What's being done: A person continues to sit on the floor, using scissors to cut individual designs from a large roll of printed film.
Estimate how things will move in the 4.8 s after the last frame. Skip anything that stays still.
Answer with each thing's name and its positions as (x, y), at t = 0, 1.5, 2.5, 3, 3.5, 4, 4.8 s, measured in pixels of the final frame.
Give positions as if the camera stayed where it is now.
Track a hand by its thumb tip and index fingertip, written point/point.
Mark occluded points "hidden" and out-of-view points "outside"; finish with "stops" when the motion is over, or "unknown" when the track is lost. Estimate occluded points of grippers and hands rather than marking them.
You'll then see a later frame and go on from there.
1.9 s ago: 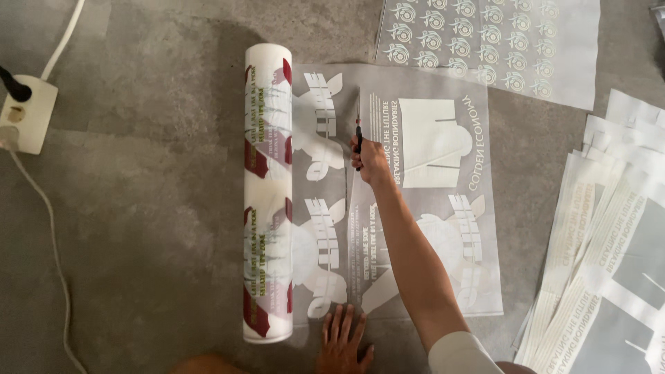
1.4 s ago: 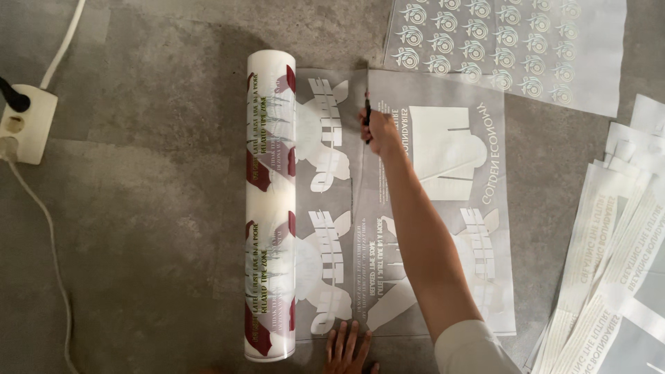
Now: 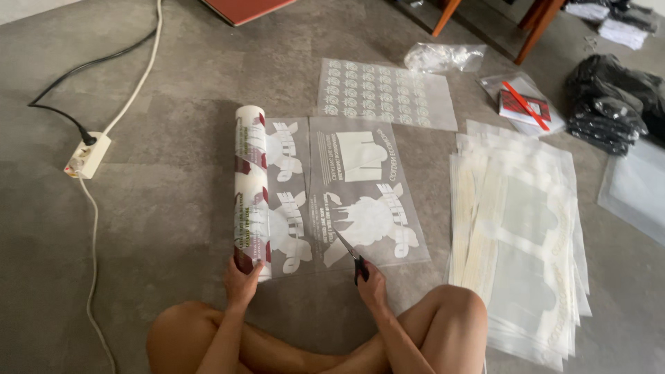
red and black scissors: (355, 257) (350, 269) (349, 257) (361, 244) (371, 242) (369, 241) (379, 264)
roll of printed film: (251, 189) (272, 190) (221, 192) stops
film sheet with two printed designs: (365, 189) (365, 189) (333, 230) (349, 220) (363, 213) (363, 213) (354, 216)
left hand: (261, 261)/(234, 255) (285, 269)/(277, 236) (246, 270)/(232, 244) (315, 293)/(282, 282) (305, 267)/(277, 273) (326, 246)/(314, 259) (338, 280)/(332, 260)
right hand: (361, 272)/(362, 263) (351, 280)/(354, 273) (360, 272)/(359, 259) (366, 262)/(371, 249) (375, 263)/(379, 253) (374, 259)/(378, 251) (382, 270)/(371, 277)

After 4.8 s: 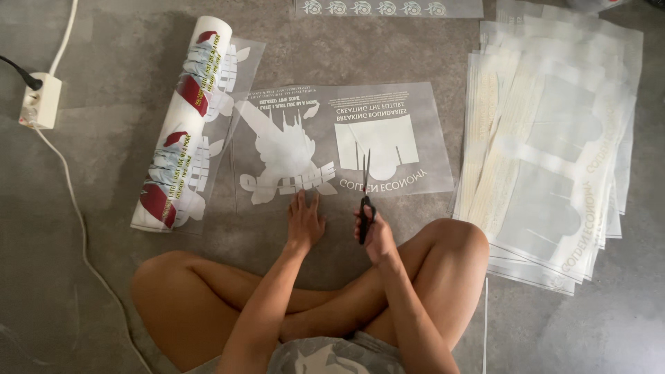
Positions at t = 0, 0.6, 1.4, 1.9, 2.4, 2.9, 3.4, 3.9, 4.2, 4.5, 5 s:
red and black scissors: (365, 199) (351, 204) (347, 207) (347, 211) (343, 206) (351, 207) (349, 201) (329, 202) (301, 203) (290, 219) (294, 215)
film sheet with two printed designs: (341, 143) (331, 143) (330, 151) (330, 157) (334, 167) (340, 160) (327, 148) (352, 155) (343, 151) (308, 142) (316, 142)
left hand: (323, 217)/(316, 196) (325, 208)/(314, 187) (327, 213)/(317, 193) (316, 215)/(313, 194) (322, 215)/(294, 191) (346, 218)/(325, 185) (308, 208)/(297, 182) (328, 196)/(325, 199) (312, 201)/(305, 205) (310, 230)/(288, 225) (308, 230)/(284, 217)
right hand: (367, 206)/(356, 214) (345, 218)/(342, 224) (344, 220)/(339, 228) (343, 224)/(339, 234) (339, 229)/(337, 232) (345, 224)/(341, 226) (349, 220)/(351, 220) (337, 205)/(334, 203) (345, 213)/(359, 195) (364, 199)/(397, 180) (386, 169)/(397, 163)

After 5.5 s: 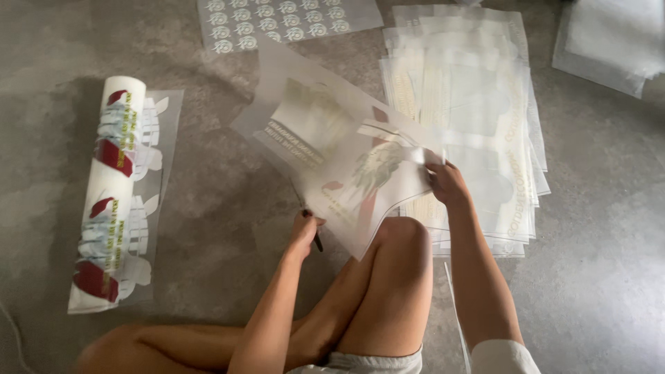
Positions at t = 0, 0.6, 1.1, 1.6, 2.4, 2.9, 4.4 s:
red and black scissors: (308, 214) (351, 195) (362, 182) (358, 187) (349, 187) (332, 192) (232, 245)
film sheet with two printed designs: (338, 145) (431, 157) (460, 152) (470, 154) (464, 132) (456, 131) (456, 131)
left hand: (322, 225)/(313, 218) (365, 205)/(362, 192) (376, 195)/(373, 180) (372, 200)/(367, 185) (366, 195)/(359, 185) (342, 190)/(346, 191) (109, 275)/(82, 269)
right hand: (425, 164)/(431, 154) (489, 226)/(500, 218) (501, 226)/(510, 219) (449, 222)/(475, 211) (453, 193)/(481, 186) (347, 205)/(345, 190) (223, 256)/(242, 251)

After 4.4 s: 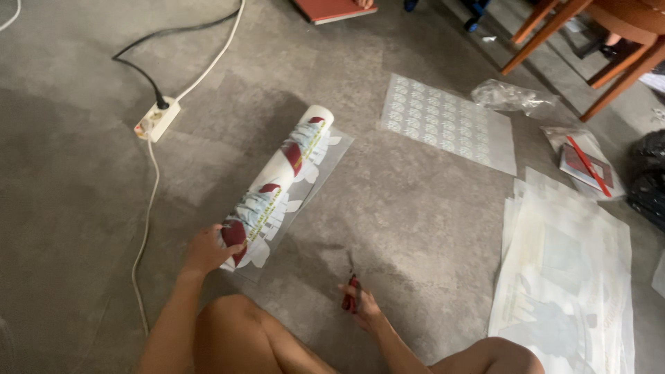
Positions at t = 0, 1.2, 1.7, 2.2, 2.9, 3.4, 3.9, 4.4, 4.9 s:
red and black scissors: (352, 283) (363, 266) (424, 288) (400, 285) (414, 294) (415, 321) (406, 327) (408, 339) (391, 342)
roll of printed film: (276, 185) (332, 213) (414, 236) (384, 216) (339, 209) (308, 189) stops
left hand: (244, 247)/(220, 228) (319, 273)/(311, 236) (418, 302)/(386, 265) (381, 294)/(381, 270) (335, 291)/(321, 258) (302, 275)/(282, 250) (370, 293)/(357, 312) (375, 288)/(366, 300) (371, 308)/(367, 313)
right hand: (340, 287)/(357, 293) (357, 269)/(357, 269) (416, 296)/(425, 290) (393, 298)/(404, 282) (409, 303)/(417, 292) (406, 322)/(403, 315) (395, 335)/(395, 321) (408, 341)/(397, 339) (391, 345)/(381, 349)

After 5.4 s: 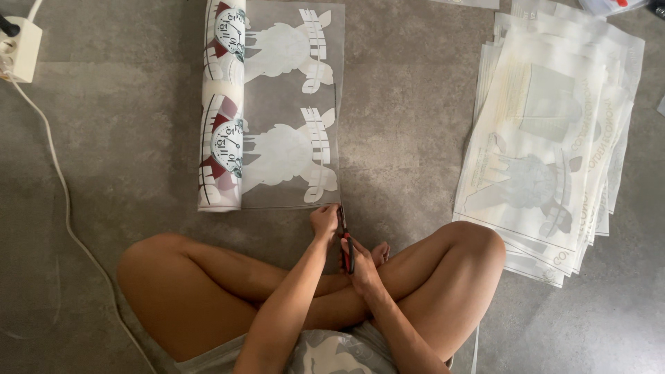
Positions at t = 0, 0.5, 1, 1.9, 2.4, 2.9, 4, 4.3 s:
red and black scissors: (345, 235) (345, 237) (346, 236) (344, 229) (343, 224) (343, 214) (343, 196) (341, 187)
right hand: (344, 241)/(339, 242) (342, 241)/(340, 239) (341, 242)/(341, 239) (341, 234)/(340, 230) (339, 227)/(338, 225) (340, 219)/(338, 217) (339, 200)/(340, 202) (339, 191)/(340, 192)

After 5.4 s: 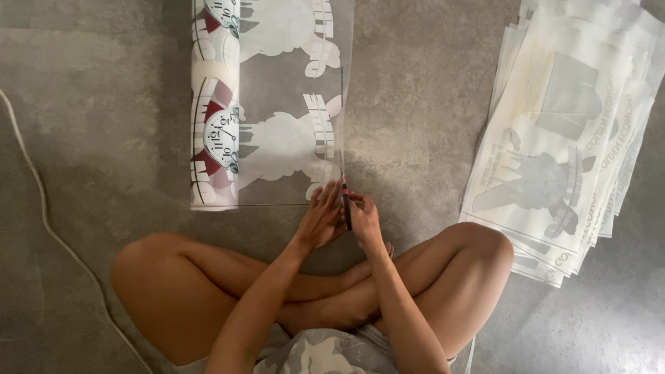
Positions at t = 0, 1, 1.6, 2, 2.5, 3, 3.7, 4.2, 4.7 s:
red and black scissors: (345, 191) (345, 190) (343, 193) (341, 193) (340, 189) (341, 178) (341, 171) (342, 160) (345, 153)
right hand: (344, 196)/(348, 198) (345, 199)/(343, 196) (343, 200)/(342, 197) (340, 198)/(341, 195) (340, 195)/(340, 191) (342, 185)/(341, 182) (342, 177)/(342, 175) (341, 166)/(341, 163) (345, 158)/(344, 155)

